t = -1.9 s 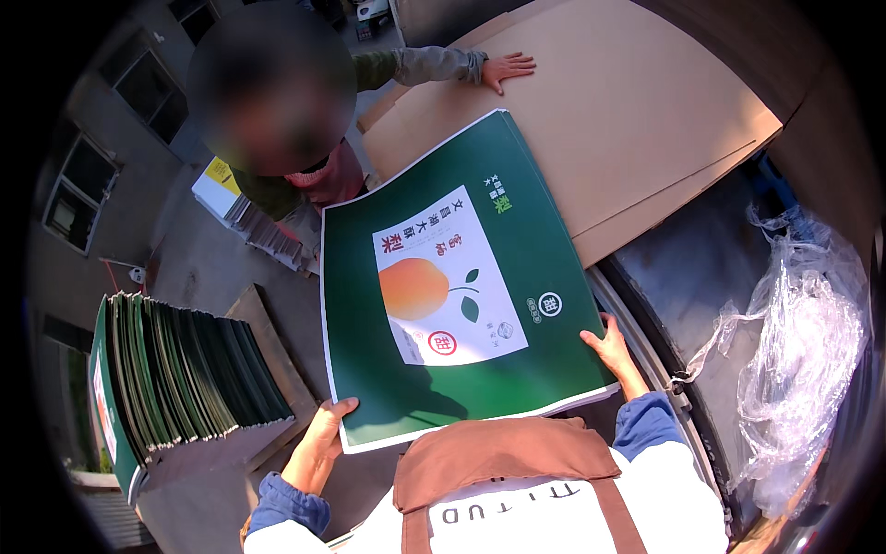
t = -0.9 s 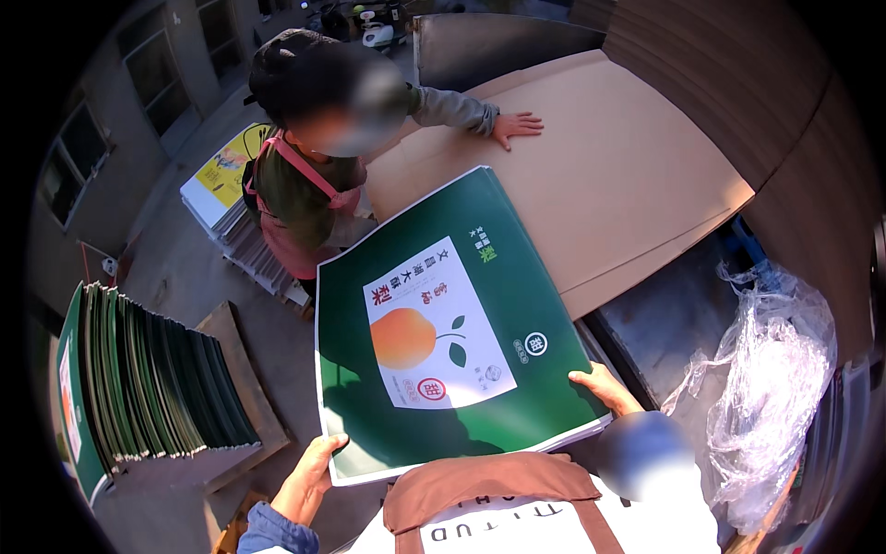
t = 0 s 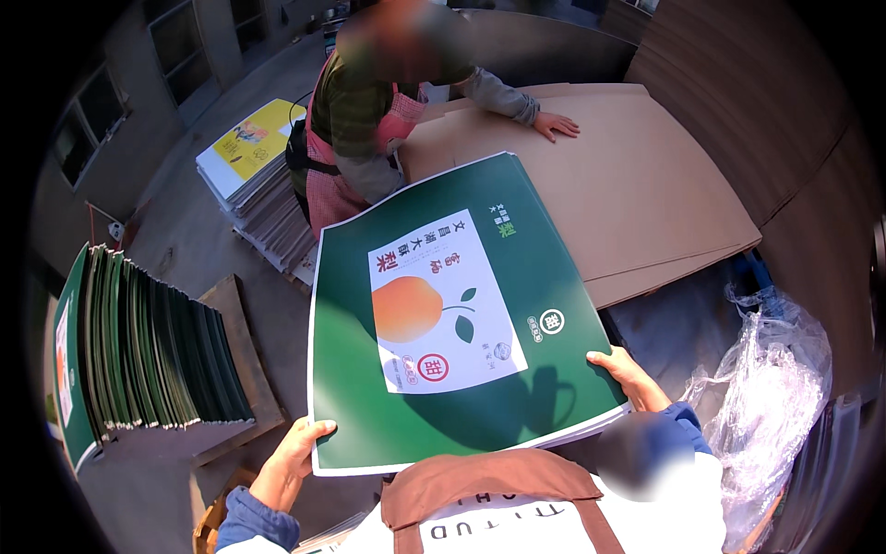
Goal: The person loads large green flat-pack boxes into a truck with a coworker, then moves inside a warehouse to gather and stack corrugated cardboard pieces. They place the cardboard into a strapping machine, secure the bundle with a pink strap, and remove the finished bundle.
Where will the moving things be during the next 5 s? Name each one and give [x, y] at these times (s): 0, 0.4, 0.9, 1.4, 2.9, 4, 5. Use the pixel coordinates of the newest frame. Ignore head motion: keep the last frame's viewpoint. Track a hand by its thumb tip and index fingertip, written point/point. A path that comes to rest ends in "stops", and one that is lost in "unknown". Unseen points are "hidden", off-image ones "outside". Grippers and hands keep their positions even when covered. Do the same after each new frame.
bundle of green printed flat-pack box sheets: [454, 316] [460, 314] [469, 329] [481, 346] [492, 362] [492, 359] [521, 375]
left hand: [333, 424]/[342, 421] [341, 427]/[349, 425] [351, 442]/[360, 439] [360, 444]/[370, 440] [422, 452]/[429, 446] [424, 465]/[432, 459] [433, 484]/[437, 475]
right hand: [589, 355]/[585, 352] [593, 353]/[588, 349] [596, 358]/[590, 356] [597, 368]/[593, 362] [592, 348]/[594, 336] [606, 356]/[606, 337] [628, 369]/[628, 341]

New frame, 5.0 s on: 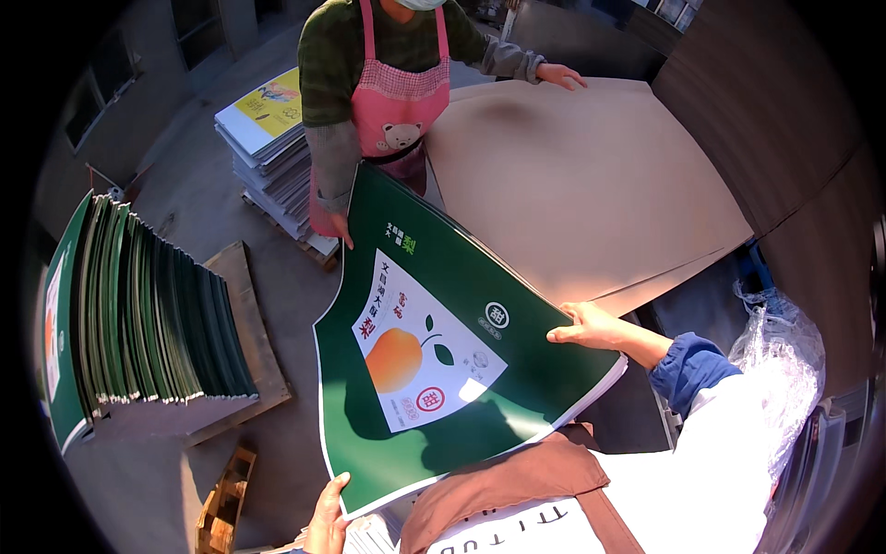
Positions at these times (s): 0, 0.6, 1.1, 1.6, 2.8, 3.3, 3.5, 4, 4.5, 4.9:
bundle of green printed flat-pack box sheets: [436, 352] [448, 349] [456, 350] [437, 342] [410, 290] [314, 274] [164, 214] hidden [104, 275] [112, 257]
left hand: [347, 477]/[356, 474] [355, 482]/[367, 477] [388, 494]/[395, 485] [384, 491]/[395, 486] [326, 426]/[340, 432] [230, 441]/[242, 442] unknown
right hand: [553, 339]/[558, 320] [557, 323]/[565, 301] [565, 311]/[564, 297] [561, 311]/[555, 302] [575, 321]/[566, 317] [510, 331]/[499, 332] [395, 338]/[389, 332] [160, 288]/[156, 301] [259, 253]/[266, 275] [236, 272]/[239, 288]

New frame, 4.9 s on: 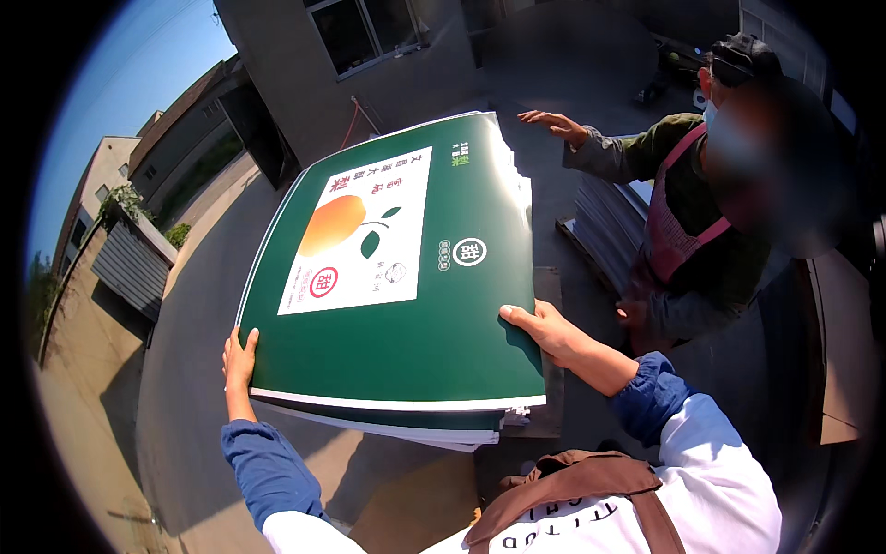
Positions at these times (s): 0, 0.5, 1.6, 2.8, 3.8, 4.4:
bundle of green printed flat-pack box sheets: [381, 249] [444, 242] hidden hidden hidden hidden
left hand: [257, 330]/[238, 326] [271, 330]/[261, 321] [778, 525]/[783, 522] unknown
right hand: [506, 308]/[497, 313] [555, 332]/[540, 347] [741, 543]/[731, 548] unknown

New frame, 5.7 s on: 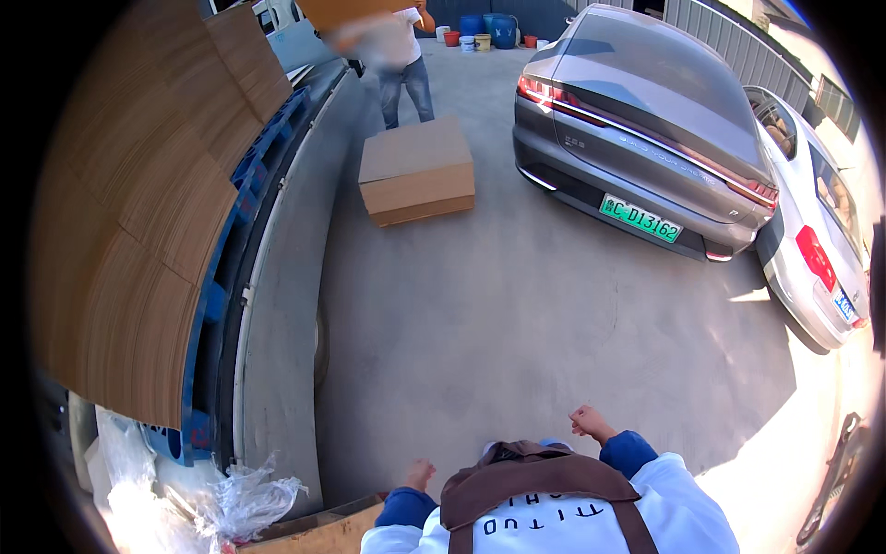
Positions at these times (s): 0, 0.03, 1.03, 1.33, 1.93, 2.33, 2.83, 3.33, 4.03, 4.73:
left hand: [427, 458]/[430, 459] [428, 433]/[431, 434] [424, 273]/[424, 278] [436, 152]/[435, 158] [438, 183]/[435, 192] [428, 129]/[426, 136] [441, 122]/[438, 128] [438, 106]/[438, 111] [428, 72]/[428, 75] [403, 44]/[402, 47]
right hand: [569, 414]/[572, 418] [575, 410]/[578, 415] [527, 172]/[531, 179] [507, 133]/[511, 138] [476, 118]/[479, 120] [506, 118]/[513, 121] [520, 106]/[522, 110] [513, 87]/[516, 89] [460, 54]/[462, 55] [461, 53]/[463, 53]

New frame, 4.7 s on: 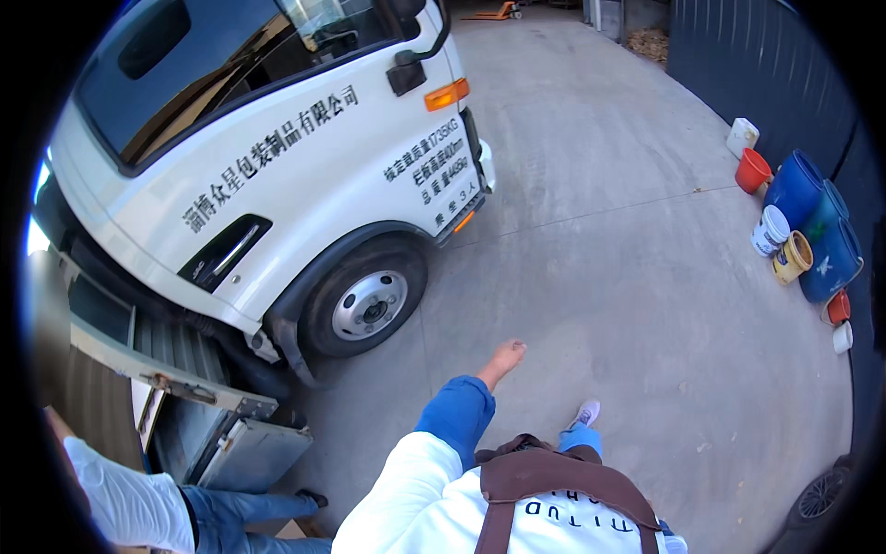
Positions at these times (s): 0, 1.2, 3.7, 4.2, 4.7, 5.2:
left hand: [520, 351]/[518, 349] [593, 121]/[592, 125] [472, 44]/[475, 45] [468, 30]/[469, 33] [460, 23]/[459, 24] [449, 17]/[450, 18]
right hand: [621, 506]/[627, 505] [668, 214]/[668, 219] [490, 16]/[492, 18] [500, 19]/[502, 21] [491, 16]/[492, 17] [478, 7]/[480, 9]

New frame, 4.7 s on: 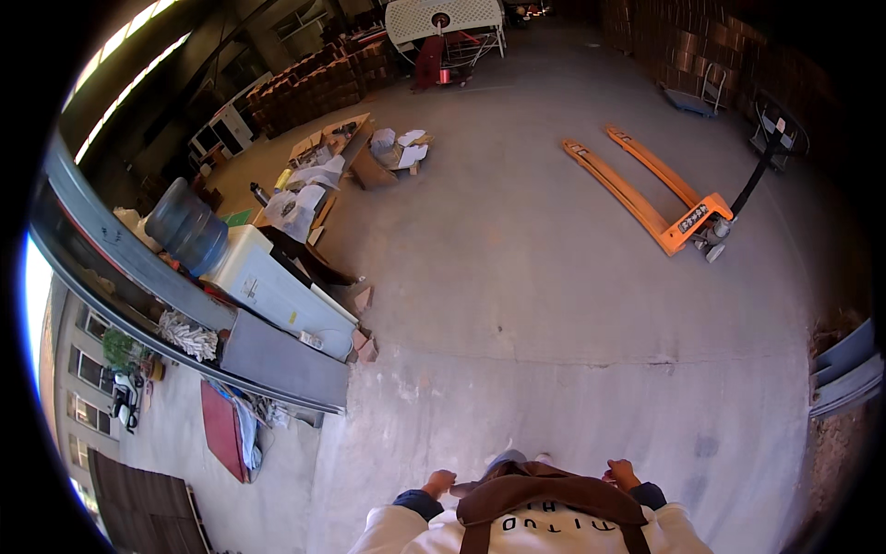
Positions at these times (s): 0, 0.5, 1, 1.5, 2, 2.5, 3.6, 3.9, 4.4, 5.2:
left hand: [455, 483]/[452, 481] [450, 344]/[454, 348] outside outside outside [510, 58]/[509, 62] [526, 54]/[525, 55] [544, 36]/[544, 37] [527, 40]/[528, 41] [497, 27]/[498, 29]
right hand: [608, 460]/[607, 466] [605, 293]/[610, 299] [631, 267]/[632, 273] [593, 136]/[596, 141] [601, 129]/[601, 133] [549, 56]/[550, 58] [570, 37]/[571, 40] [582, 48]/[583, 49] [563, 35]/[564, 37] [522, 23]/[523, 24]

